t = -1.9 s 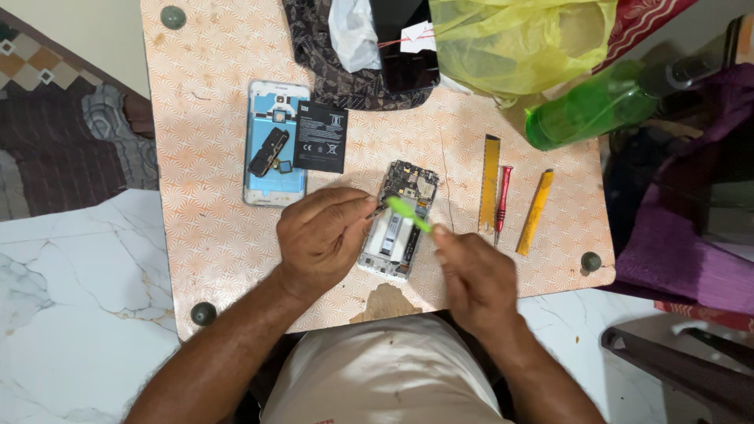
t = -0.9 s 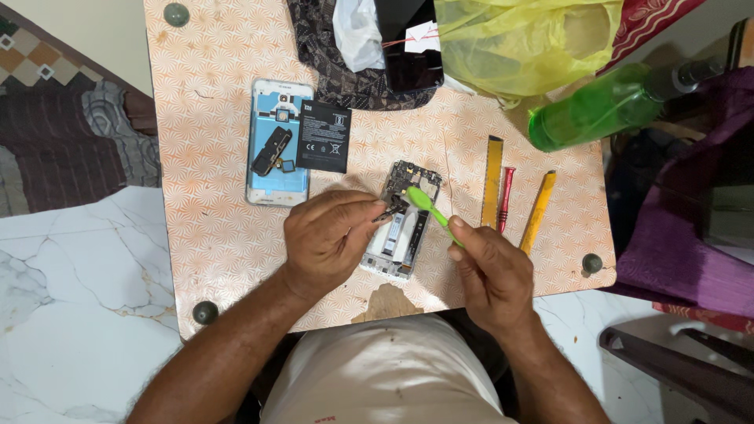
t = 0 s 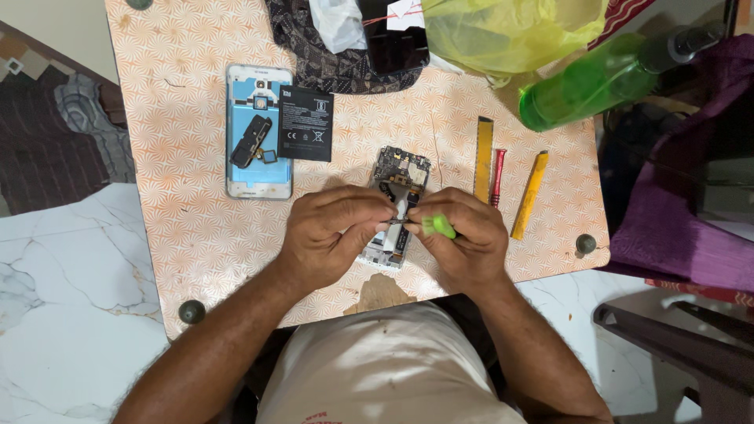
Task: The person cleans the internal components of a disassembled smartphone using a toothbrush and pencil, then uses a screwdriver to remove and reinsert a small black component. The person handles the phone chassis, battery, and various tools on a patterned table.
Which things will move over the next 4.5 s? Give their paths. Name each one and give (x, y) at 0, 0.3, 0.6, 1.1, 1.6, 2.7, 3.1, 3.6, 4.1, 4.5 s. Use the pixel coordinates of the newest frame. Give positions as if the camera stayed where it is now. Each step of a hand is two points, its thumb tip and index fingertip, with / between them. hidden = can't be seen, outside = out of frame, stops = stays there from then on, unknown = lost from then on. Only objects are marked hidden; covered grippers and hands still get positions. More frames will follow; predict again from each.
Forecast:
green toothbrush: (442, 226) (439, 234) (444, 223) (454, 211) (456, 219) (457, 210) (536, 247) (518, 325) (497, 412) (476, 296)
small black circuit board: (397, 221) (398, 222) (397, 219) (397, 219) (397, 219) (395, 218) (395, 207) (392, 206) stops
left hand: (384, 222)/(387, 214) (384, 223)/(387, 213) (384, 222)/(388, 210) (387, 224)/(386, 214) (384, 222)/(387, 214) (387, 222)/(386, 212) (386, 214)/(382, 209) (382, 212)/(378, 208) (380, 212)/(379, 208) (378, 210)/(375, 204)
right hand: (413, 225)/(416, 215) (415, 225)/(416, 213) (408, 225)/(415, 214) (409, 227)/(415, 218) (409, 227)/(415, 216) (408, 227)/(414, 218) (515, 262)/(460, 287) (509, 302)/(467, 321) (509, 304)/(478, 310) (503, 303)/(480, 298)

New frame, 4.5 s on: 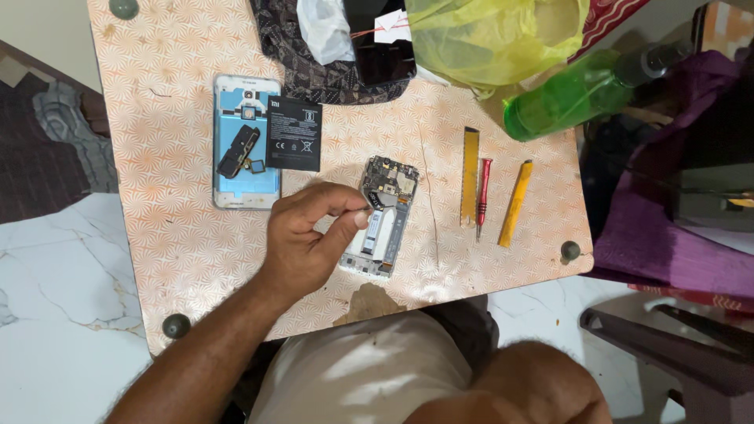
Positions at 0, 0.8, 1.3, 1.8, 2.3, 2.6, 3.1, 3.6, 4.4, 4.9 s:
green toothbrush: (462, 298) (437, 171) stops
yellow utility knife: (515, 203) (515, 203) (525, 198) (478, 280) (466, 299) (445, 277) (450, 257) (446, 258) (441, 265) (446, 260)
small black circuit board: (373, 210) (367, 214) (377, 225) (380, 231) stops
left hand: (366, 216)/(362, 210) (352, 222)/(355, 217) (365, 231)/(366, 224) (366, 236)/(370, 227) (361, 231)/(368, 223) (365, 233)/(372, 223) stops
right hand: (489, 306)/(467, 301) (527, 179)/(553, 157) (528, 210)/(524, 189) (518, 299)/(474, 249) (448, 297)/(460, 279) (427, 266)/(435, 257) (429, 254)/(436, 242) (426, 255)/(431, 244) (420, 260)/(429, 248) (426, 254)/(434, 244)

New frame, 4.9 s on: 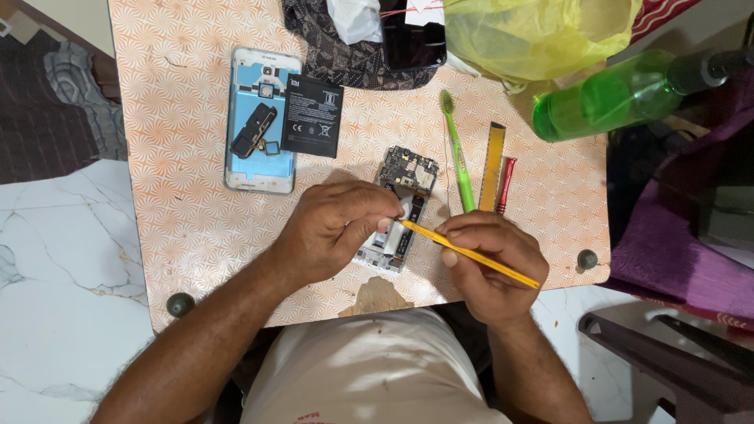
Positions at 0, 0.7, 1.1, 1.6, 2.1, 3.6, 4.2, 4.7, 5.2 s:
yellow utility knife: (469, 253) (475, 264) (466, 263) (466, 264) (469, 263) (479, 239) (462, 247) stops
right hand: (446, 246)/(455, 235) (448, 254)/(464, 247) (441, 253)/(451, 245) (444, 256)/(453, 245) (448, 254)/(457, 241) (455, 233)/(467, 223) (440, 240)/(450, 230) stops

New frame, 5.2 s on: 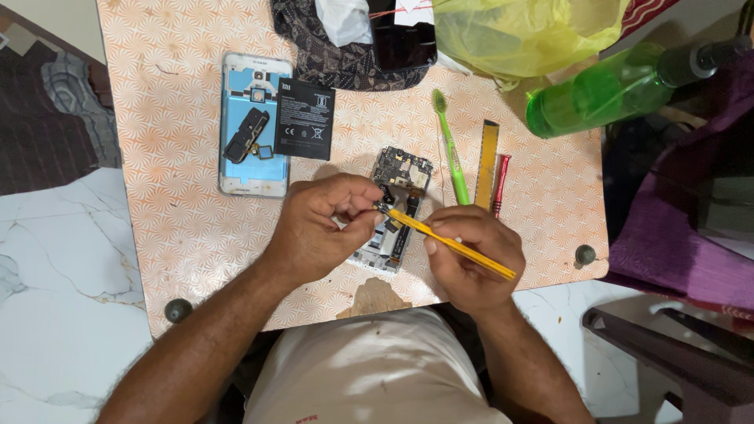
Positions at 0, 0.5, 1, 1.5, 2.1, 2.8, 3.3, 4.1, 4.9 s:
green toothbrush: (452, 157) (452, 157) (452, 157) (452, 157) (452, 225) (434, 223) stops
yellow utility knife: (451, 244) (452, 244) (549, 228) (527, 183) (520, 209) stops
small black circuit board: (384, 211) (380, 208) (380, 209) (377, 196) (375, 192) (368, 194) (371, 193) (367, 199) (368, 201)
left hand: (377, 218)/(378, 199) (374, 212)/(374, 194) (367, 208)/(368, 188) (366, 198)/(366, 185) (362, 200)/(359, 196) stops
right hand: (433, 235)/(444, 225) (436, 239)/(446, 229) (535, 221)/(543, 214) (463, 203)/(477, 183) (454, 232)/(463, 217) (442, 238)/(438, 219) (442, 232)/(441, 217) (435, 234)/(438, 221) (445, 234)/(444, 221)

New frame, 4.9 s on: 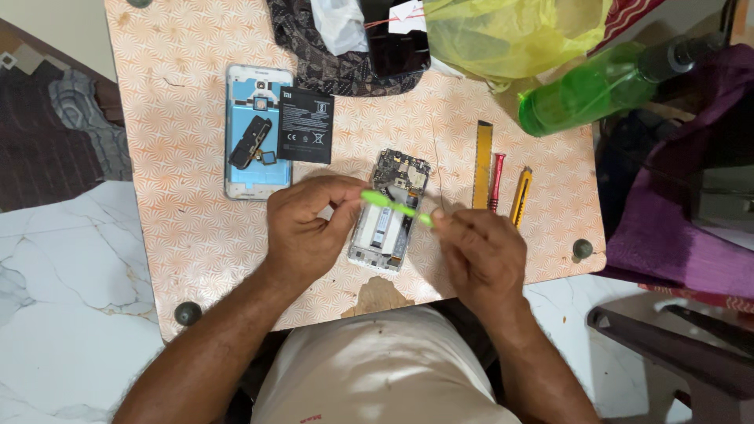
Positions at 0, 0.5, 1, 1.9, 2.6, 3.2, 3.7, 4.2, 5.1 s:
green toothbrush: (429, 220) (419, 223) (462, 170) stops
small black circuit board: (366, 199) (363, 193) (367, 193) (408, 227) (406, 235) (435, 220) (427, 213) (416, 215) (405, 217)
open smartphone chassis: (389, 211) (389, 211) (389, 211) (389, 211) (398, 200) (384, 208) (379, 189) (382, 183) (377, 172)
left hand: (361, 197)/(360, 193) (357, 196)/(360, 190) (361, 197)/(358, 195) (362, 212)/(349, 179) (396, 229)/(367, 187) (371, 196)/(386, 197) (367, 198)/(380, 171) (371, 214)/(386, 170) (375, 207)/(376, 164)
right hand: (443, 230)/(440, 216) (437, 231)/(435, 217) (467, 183)/(469, 168) (420, 237)/(423, 233) (411, 245)/(419, 238) (448, 225)/(445, 218) (437, 228)/(434, 204) (426, 224)/(428, 210) (419, 236)/(428, 218)

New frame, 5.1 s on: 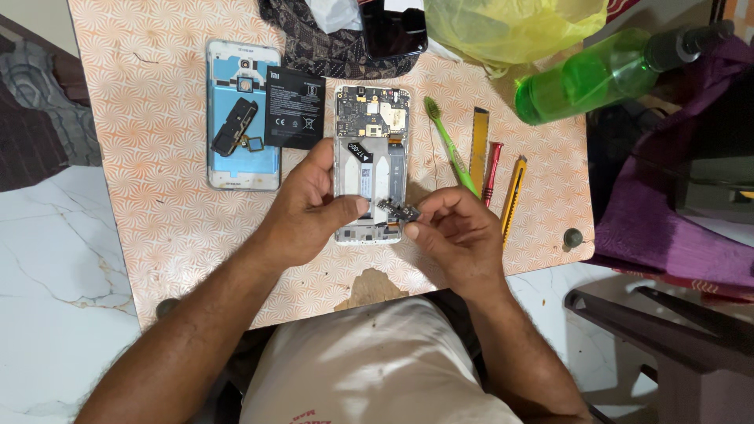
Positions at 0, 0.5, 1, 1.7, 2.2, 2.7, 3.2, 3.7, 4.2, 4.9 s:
small black circuit board: (398, 211) (392, 230) (369, 244) (401, 240) (413, 210) (403, 215) (395, 217) (409, 213) (399, 227) (386, 227)
open smartphone chassis: (371, 164) (364, 161) (350, 146) (349, 135) (366, 153) (366, 153) (366, 154) (364, 151) (367, 150) (370, 147)
left hand: (369, 200)/(369, 155) (362, 185)/(364, 147) (354, 169)/(352, 135) (351, 182)/(350, 141) (370, 203)/(368, 156) (370, 209)/(366, 153) (371, 208)/(367, 157) (371, 208)/(364, 150) stops
right hand: (413, 230)/(423, 212) (413, 246)/(414, 224) (409, 233)/(414, 222) (405, 251)/(413, 244) (431, 216)/(427, 203) (415, 228)/(419, 197) (413, 229)/(418, 209) (428, 223)/(434, 202) (421, 234)/(425, 216) (409, 227)/(431, 214)

